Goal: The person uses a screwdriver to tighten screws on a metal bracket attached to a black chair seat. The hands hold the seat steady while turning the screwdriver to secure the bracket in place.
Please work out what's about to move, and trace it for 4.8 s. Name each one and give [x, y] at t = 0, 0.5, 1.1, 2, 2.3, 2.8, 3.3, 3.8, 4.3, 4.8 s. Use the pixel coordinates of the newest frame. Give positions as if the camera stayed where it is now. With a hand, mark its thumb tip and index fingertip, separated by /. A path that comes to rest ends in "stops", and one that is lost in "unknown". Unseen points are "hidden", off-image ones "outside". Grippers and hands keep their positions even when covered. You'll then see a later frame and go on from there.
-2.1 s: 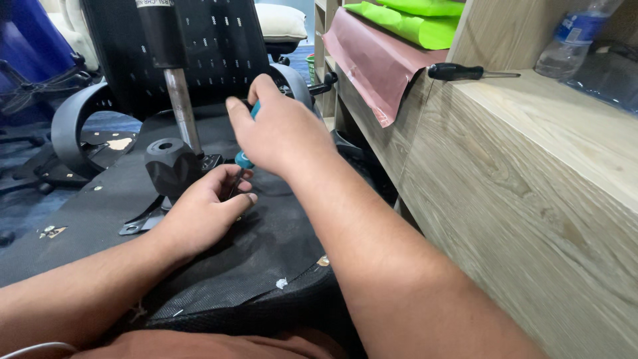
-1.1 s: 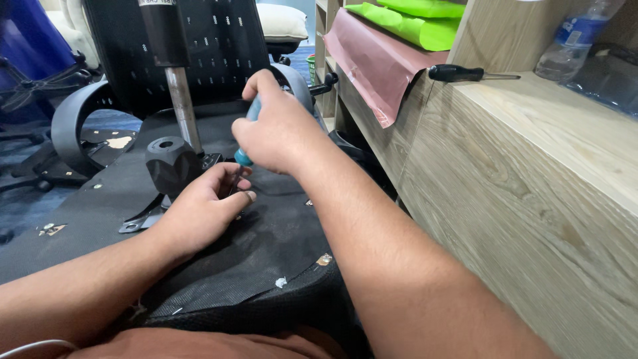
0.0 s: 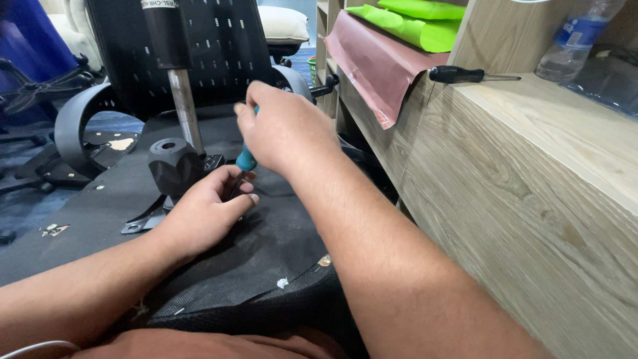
right hand: [238, 111]/[253, 108] [238, 116]/[253, 100] [240, 116]/[261, 111] [240, 110]/[257, 118] [242, 125]/[258, 108] [244, 116]/[260, 114] [244, 121]/[259, 109] [240, 127]/[254, 98] [245, 123]/[259, 103] [242, 122]/[265, 114]

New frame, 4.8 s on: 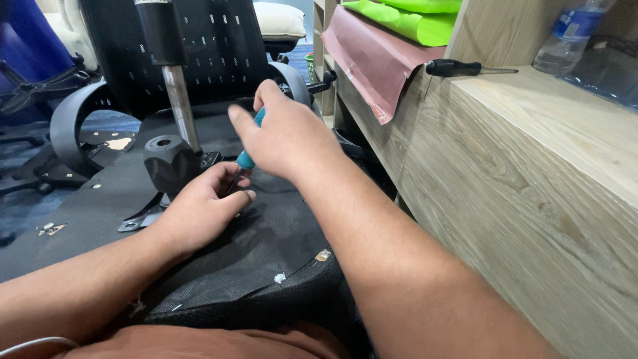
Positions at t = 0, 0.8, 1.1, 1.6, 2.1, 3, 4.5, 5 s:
left hand: [251, 197]/[249, 177] [251, 195]/[250, 175] [252, 195]/[250, 175] [252, 195]/[250, 176] [252, 193]/[249, 175] [251, 192]/[249, 170] [76, 187]/[79, 168] [141, 210]/[150, 195]
right hand: [239, 119]/[262, 110] [247, 115]/[268, 113] [244, 113]/[261, 103] [253, 115]/[276, 113] [249, 116]/[265, 103] [239, 107]/[250, 98] [243, 107]/[261, 94] [238, 109]/[252, 96]

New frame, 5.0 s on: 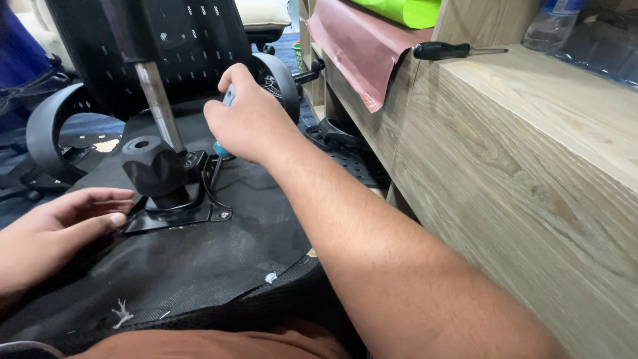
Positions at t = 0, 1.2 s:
left hand: [120, 217]/[130, 200] [161, 223]/[142, 202]

